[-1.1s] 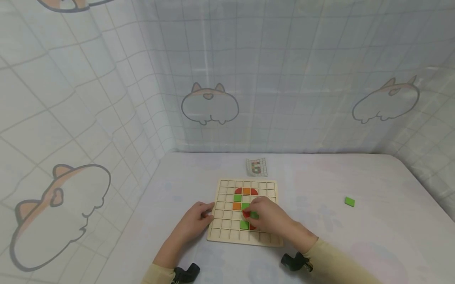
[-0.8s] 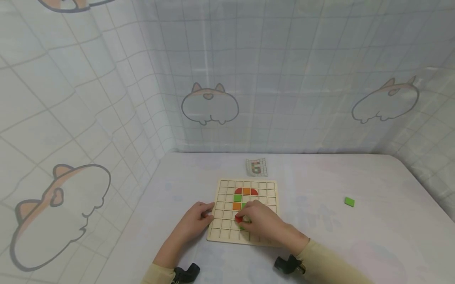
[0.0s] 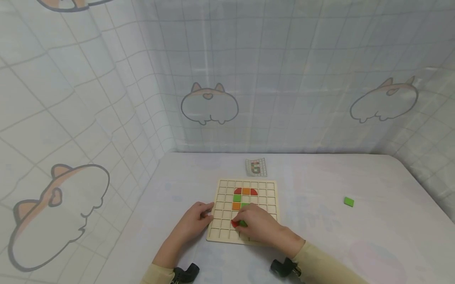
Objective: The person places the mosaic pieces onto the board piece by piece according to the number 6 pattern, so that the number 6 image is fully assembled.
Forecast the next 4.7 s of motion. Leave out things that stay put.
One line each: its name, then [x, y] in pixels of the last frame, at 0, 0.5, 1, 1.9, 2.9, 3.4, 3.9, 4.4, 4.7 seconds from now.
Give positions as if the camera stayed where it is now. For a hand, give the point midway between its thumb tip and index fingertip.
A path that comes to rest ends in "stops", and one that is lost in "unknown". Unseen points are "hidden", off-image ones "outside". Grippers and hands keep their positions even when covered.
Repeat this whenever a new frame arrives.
right hand: [228, 228] [228, 228] [236, 223] [275, 204] [329, 200] [343, 201] [344, 204] stops

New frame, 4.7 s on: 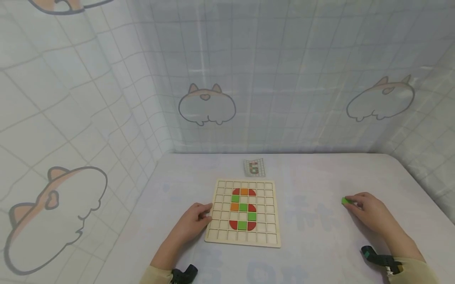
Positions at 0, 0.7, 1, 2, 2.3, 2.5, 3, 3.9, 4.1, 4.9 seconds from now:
green square mosaic tile: [346, 201] [343, 201] [336, 198] [292, 194] [282, 197] [274, 200] [256, 208] [234, 214] stops
right hand: [342, 206] [339, 204] [332, 201] [289, 199] [277, 203] [269, 205] [250, 211] [229, 218] stops

